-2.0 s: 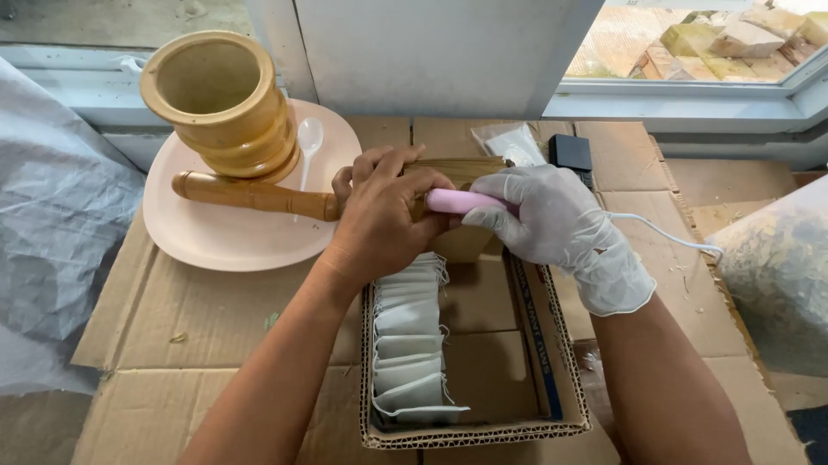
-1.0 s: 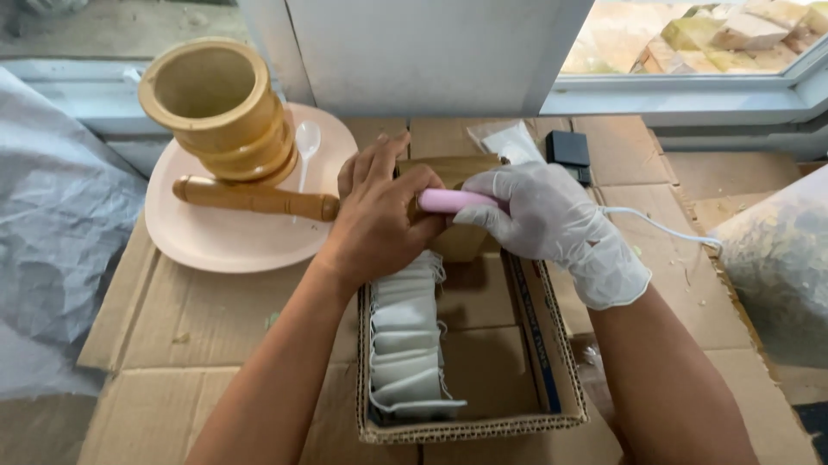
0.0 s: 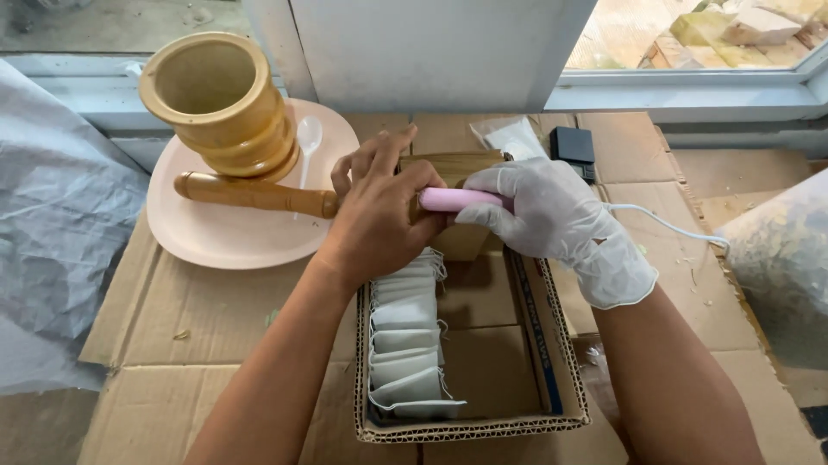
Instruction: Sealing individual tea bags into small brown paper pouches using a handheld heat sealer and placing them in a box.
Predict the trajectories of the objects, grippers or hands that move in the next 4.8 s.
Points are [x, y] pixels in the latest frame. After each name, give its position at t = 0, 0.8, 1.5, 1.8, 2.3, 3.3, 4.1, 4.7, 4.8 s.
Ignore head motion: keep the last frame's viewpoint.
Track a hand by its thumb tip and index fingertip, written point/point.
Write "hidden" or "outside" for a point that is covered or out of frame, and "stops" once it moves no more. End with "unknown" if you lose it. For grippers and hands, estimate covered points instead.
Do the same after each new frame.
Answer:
left hand: [456, 221]/[439, 196] [447, 217]/[455, 193] [459, 219]/[434, 210] [463, 216]/[443, 203] [455, 220]/[434, 208] [455, 221]/[433, 219] stops
right hand: [460, 215]/[460, 190] [472, 230]/[463, 188] [471, 203]/[475, 182] [470, 205]/[473, 190] [471, 198]/[472, 188] [470, 212]/[472, 181] [469, 209]/[469, 187] stops

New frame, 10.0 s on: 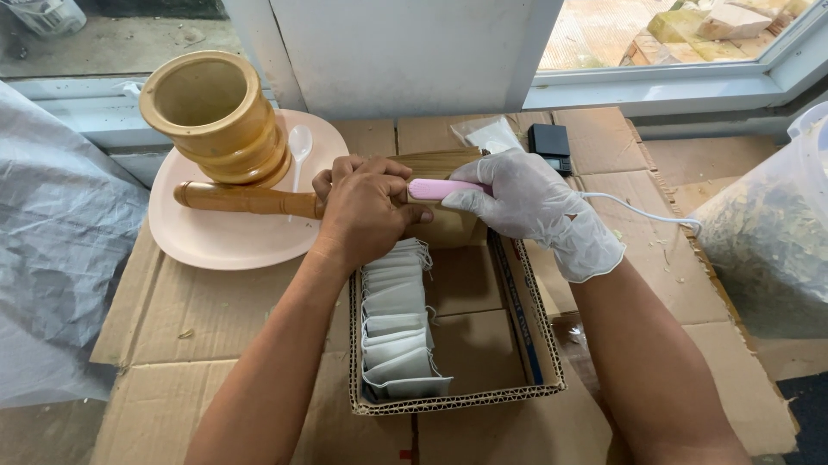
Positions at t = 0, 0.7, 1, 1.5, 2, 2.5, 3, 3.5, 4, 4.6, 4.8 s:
pink handheld heat sealer: [475, 191] [475, 190] [474, 192] [479, 181] [493, 164] [491, 181] [513, 189] [648, 213] [656, 231] [665, 225] [669, 223]
small brown paper pouch: [446, 221] [446, 220] [445, 222] [443, 221] [434, 210] stops
left hand: [433, 208]/[410, 214] [438, 210]/[412, 212] [439, 214]/[407, 215] [438, 214]/[403, 209] [430, 207]/[402, 196] [420, 178]/[412, 125] [435, 208]/[432, 144] [533, 215]/[544, 157] [621, 249]/[612, 220] [624, 243]/[616, 216] [608, 230]/[602, 203]
right hand: [447, 200]/[443, 184] [447, 199]/[441, 183] [447, 198]/[444, 184] [455, 194]/[457, 162] [467, 186]/[472, 141] [457, 218]/[460, 150] [479, 223]/[479, 146] [607, 236]/[623, 176] [616, 239]/[639, 214] [619, 226]/[651, 193] [619, 216]/[649, 184]

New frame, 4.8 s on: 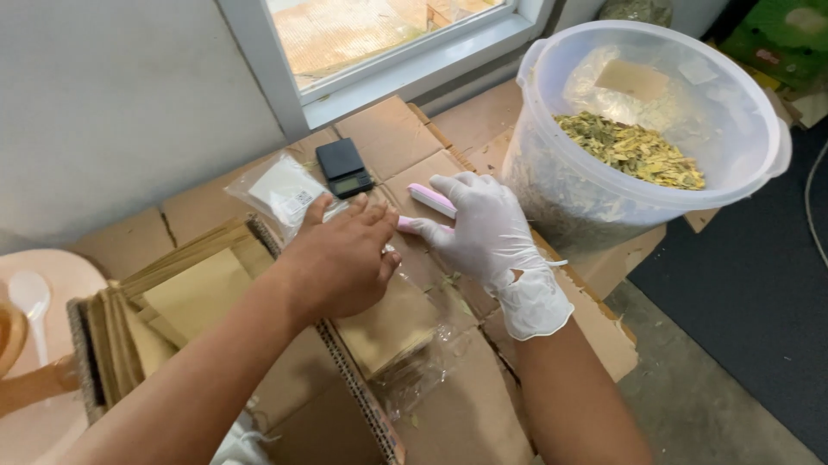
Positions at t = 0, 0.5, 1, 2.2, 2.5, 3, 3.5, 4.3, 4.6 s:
pink handheld heat sealer: [450, 220] [456, 238] stops
small brown paper pouch: [203, 297] [203, 297] [203, 297] [204, 323] [176, 305] [210, 322] [223, 316] [203, 317] [221, 312]
left hand: [398, 254]/[394, 218] [132, 313]/[132, 259] [166, 326]/[150, 282] [175, 327]/[142, 287] [168, 337]/[140, 288] [158, 314]/[183, 291] [192, 330]/[170, 325] [178, 370]/[192, 373] [148, 352]/[151, 289]
right hand: [414, 225]/[428, 180] [288, 278]/[266, 242] [202, 317]/[161, 277] [205, 293]/[179, 265] [176, 262]/[169, 228] [174, 295]/[142, 238] [260, 322]/[215, 255] [247, 321]/[209, 254] [258, 326]/[200, 258]

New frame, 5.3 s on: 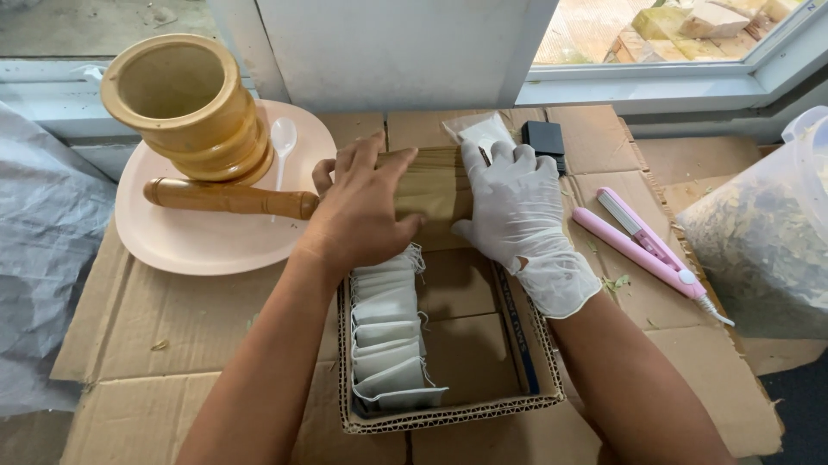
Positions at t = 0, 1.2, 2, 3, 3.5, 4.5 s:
small brown paper pouch: [433, 207] [456, 203] stops
white tea bag: hidden hidden [396, 249] [453, 201] [445, 219] [433, 231]
left hand: [419, 222]/[411, 154] [439, 224]/[438, 195] [386, 234]/[377, 252] [439, 206]/[444, 174] [417, 221]/[427, 205] [414, 219]/[410, 216]
right hand: [458, 232]/[470, 148] [459, 251]/[460, 202] [416, 245]/[394, 164] [458, 222]/[455, 149] [453, 221]/[455, 160] [452, 217]/[455, 167]

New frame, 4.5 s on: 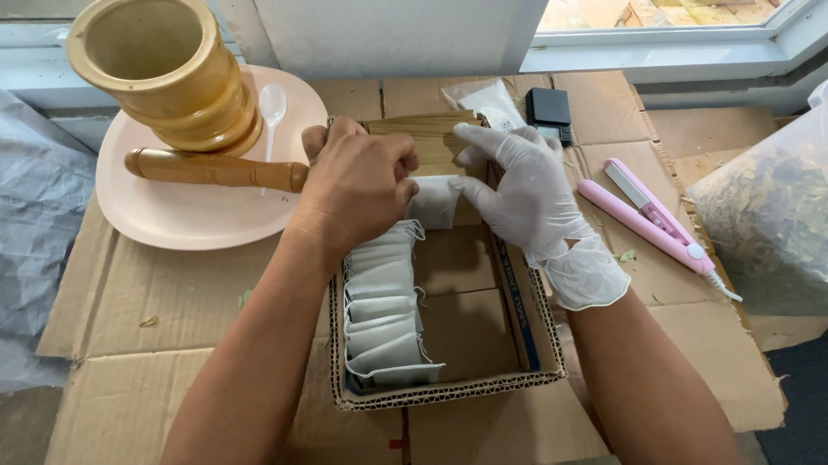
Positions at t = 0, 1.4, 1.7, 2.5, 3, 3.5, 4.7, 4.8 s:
pink handheld heat sealer: [649, 221] [649, 221] [649, 221] [643, 207] [648, 173] [512, 157] [517, 141] [518, 144]
left hand: [410, 187]/[406, 184] [425, 193]/[429, 165] [464, 176]/[478, 160] [636, 223]/[611, 210] [593, 194]/[600, 172] [415, 191]/[404, 175] [406, 169]/[408, 173] [408, 165]/[409, 167]
right hand: [451, 186]/[455, 132] [453, 182]/[451, 158] [507, 175]/[507, 148] [615, 217]/[637, 181] [607, 191]/[629, 153] [442, 200]/[454, 115] [472, 180]/[478, 101] [473, 184]/[478, 108]

